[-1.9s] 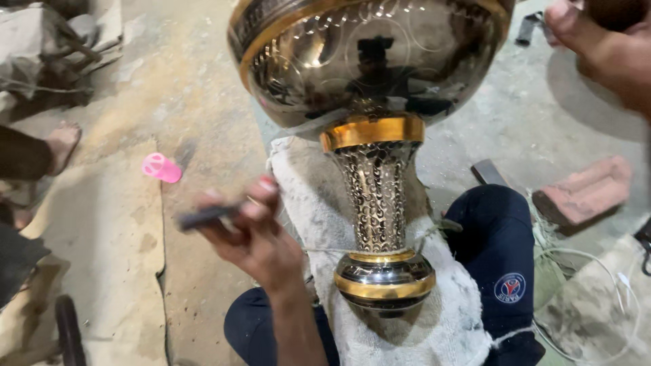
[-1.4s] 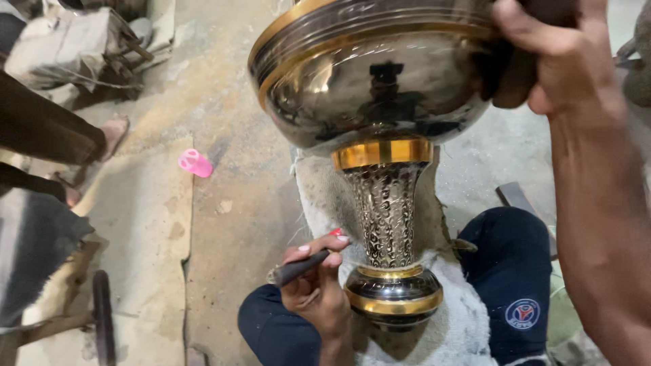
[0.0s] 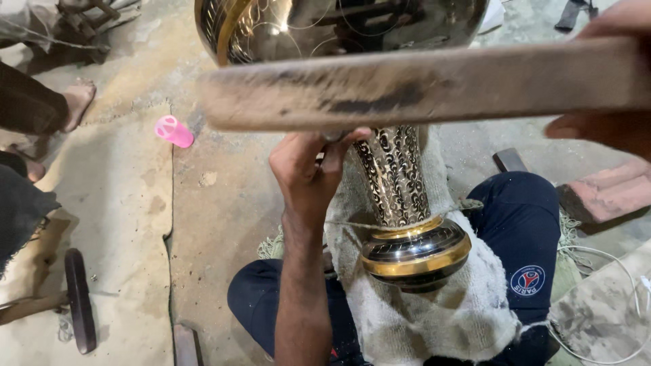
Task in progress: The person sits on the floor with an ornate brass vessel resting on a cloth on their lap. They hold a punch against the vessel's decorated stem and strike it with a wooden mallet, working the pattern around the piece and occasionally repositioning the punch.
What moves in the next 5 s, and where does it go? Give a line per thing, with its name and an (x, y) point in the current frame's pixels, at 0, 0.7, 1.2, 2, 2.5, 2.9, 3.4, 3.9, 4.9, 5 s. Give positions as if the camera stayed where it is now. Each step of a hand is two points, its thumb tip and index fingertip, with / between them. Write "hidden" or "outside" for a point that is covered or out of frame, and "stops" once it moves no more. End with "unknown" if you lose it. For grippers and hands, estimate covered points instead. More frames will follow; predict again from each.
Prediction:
dark metal punch: (332, 136) hidden hidden hidden hidden hidden hidden hidden (341, 109) (344, 110)
flat wooden mallet stick: (427, 86) (405, 111) (324, 140) (386, 105) (332, 116) (325, 144) (341, 140) (413, 133) (340, 168) (341, 168)
left hand: (358, 123)/(350, 112) (344, 121)/(340, 110) (339, 127)/(338, 112) (340, 130)/(343, 123) (344, 116)/(335, 99) (351, 117)/(321, 94) (354, 123)/(341, 104) (368, 128)/(353, 109) (377, 114)/(357, 95) (378, 114)/(356, 96)
right hand: (555, 74)/(555, 65) (541, 75)/(526, 57) (526, 87)/(508, 67) (491, 117)/(487, 82) (514, 96)/(500, 76) (512, 92)/(489, 52) (512, 98)/(503, 57) (548, 116)/(532, 81) (534, 108)/(498, 75) (531, 110)/(496, 74)

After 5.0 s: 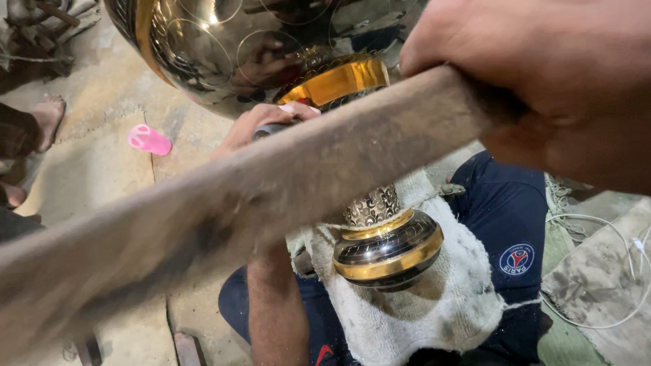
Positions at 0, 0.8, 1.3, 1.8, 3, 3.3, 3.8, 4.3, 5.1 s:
dark metal punch: (271, 130) (214, 136) (180, 139) (254, 147) (280, 131) (303, 116) (363, 98) stops
flat wooden mallet stick: (259, 205) (269, 170) (328, 52) (509, 133) (375, 137) (401, 20) (538, 52) (500, 93) (606, 123)
left hand: (308, 131)/(283, 112) (308, 124)/(287, 116) (228, 127)/(206, 121) (288, 136)/(254, 121) (313, 129)/(284, 119) (322, 117)/(302, 101) (349, 109)/(360, 62) stops
right hand: (463, 118)/(416, 83) (477, 114)/(432, 84) (452, 113)/(446, 64) (444, 197)/(453, 190) (418, 29)/(444, 50) (487, 39)/(500, 47) (540, 129)/(549, 113) (528, 147)/(539, 133) (526, 150)/(537, 138)

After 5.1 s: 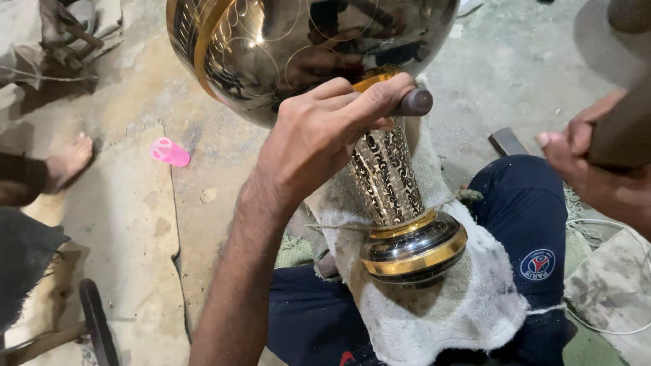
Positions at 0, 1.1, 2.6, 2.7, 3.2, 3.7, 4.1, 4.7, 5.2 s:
dark metal punch: (405, 104) (410, 110) (414, 108) (400, 112) (404, 113) (408, 114) (415, 116) (412, 119) (136, 202)
flat wooden mallet stick: (626, 127) (533, 108) (588, 138) (500, 106) (495, 119) (514, 106) (536, 117) (543, 131) (589, 187)
left hand: (386, 120)/(405, 78) (381, 111)/(411, 79) (382, 116)/(411, 79) (383, 113)/(411, 78) (372, 107)/(409, 86) (375, 113)/(406, 82) (376, 115)/(416, 81) (377, 113)/(416, 88) (177, 192)/(140, 185)
right hand: (548, 155)/(559, 143) (534, 141)/(549, 151) (521, 127)/(527, 139) (520, 129)/(530, 138) (519, 134)/(525, 131) (528, 135)/(542, 140) (527, 129)/(540, 136) (531, 123)/(546, 117) (551, 196)/(568, 202)

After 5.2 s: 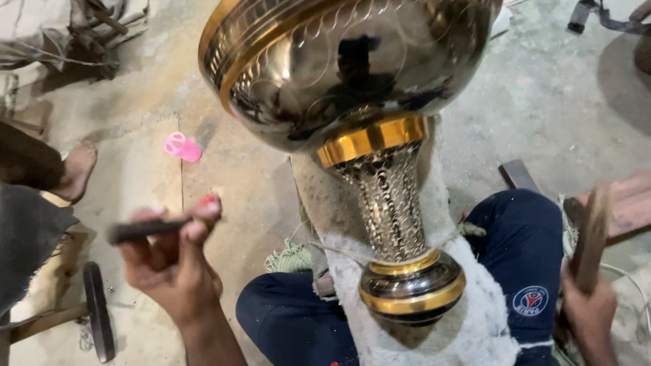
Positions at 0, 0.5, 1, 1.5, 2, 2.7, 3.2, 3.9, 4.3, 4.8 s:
dark metal punch: (158, 228) (236, 309) (276, 311) (294, 361) (280, 353) (244, 228) (287, 168) (347, 179) (348, 173) (349, 172)
flat wooden mallet stick: (590, 242) hidden hidden hidden hidden hidden (614, 208) (465, 65) (393, 125) (398, 133)
left hand: (195, 220)/(163, 212) (272, 289)/(246, 303) (319, 295)/(289, 309) (344, 350)/(323, 355) (288, 312)/(288, 317) (254, 225)/(247, 200) (310, 183)/(284, 156) (353, 170)/(344, 152) (359, 171)/(346, 160) (358, 174)/(354, 170)
right hand: (552, 246)/(568, 253) (546, 249)/(554, 236) (544, 117)/(528, 105) (366, 325)/(359, 296) (471, 287)/(468, 281) (522, 293)/(534, 289) (574, 238)/(576, 223) (534, 99)/(537, 109) (496, 76)/(497, 102) (471, 98)/(487, 119)

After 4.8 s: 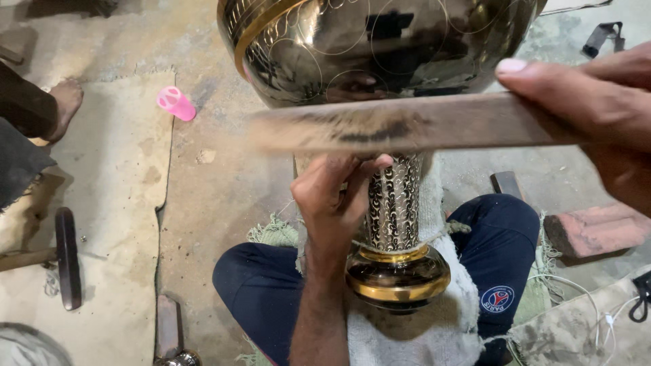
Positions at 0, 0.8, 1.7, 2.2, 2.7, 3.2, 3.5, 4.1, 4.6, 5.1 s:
dark metal punch: (363, 158) hidden (359, 143) (426, 154) (430, 150) (421, 153) (430, 152) (446, 157) (459, 161) (459, 168)
flat wooden mallet stick: (422, 124) (412, 138) (514, 76) (573, 150) (535, 161) (516, 160) (616, 222) (508, 167) (596, 169) (591, 244)
left hand: (371, 162)/(368, 157) (364, 151)/(366, 158) (389, 152)/(378, 123) (405, 152)/(428, 129) (402, 151)/(429, 134) (406, 155)/(431, 131) (402, 154)/(430, 133) (401, 163)/(429, 141) (420, 151)/(468, 137) (420, 157)/(466, 144)
right hand: (512, 98)/(519, 124) (529, 113)/(519, 89) (544, 129)/(557, 107) (541, 228)/(555, 203) (544, 233)/(558, 212) (547, 228)/(559, 213) (543, 223)/(553, 211) (541, 222)/(551, 217) (532, 222)/(542, 218) (515, 218)/(526, 215)

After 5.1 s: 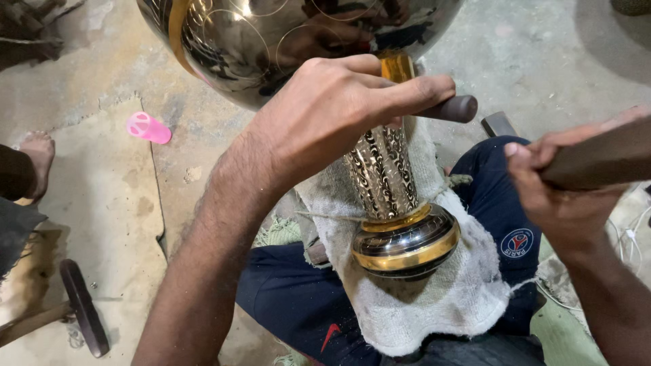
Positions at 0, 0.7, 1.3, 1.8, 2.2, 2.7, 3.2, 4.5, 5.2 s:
dark metal punch: (444, 108) (455, 112) (454, 116) (454, 121) (452, 122) (460, 109) (312, 95) hidden hidden
flat wooden mallet stick: (605, 155) (563, 122) (563, 150) (568, 149) (580, 171) (518, 125) (555, 125) (420, 95) (414, 105)
left hand: (399, 109)/(444, 77) (414, 94)/(463, 83) (418, 105)/(456, 87) (416, 108)/(457, 94) (417, 106)/(461, 92) (432, 109)/(480, 84) (336, 109)/(312, 64) (331, 122)/(337, 120) (343, 123)/(344, 120)
right hand: (517, 149)/(528, 143) (473, 161)/(486, 160) (471, 156)/(489, 155) (476, 150)/(488, 161) (486, 151)/(501, 151) (478, 159)/(485, 152) (518, 151)/(526, 133) (523, 131)/(520, 90) (520, 128)/(519, 95)

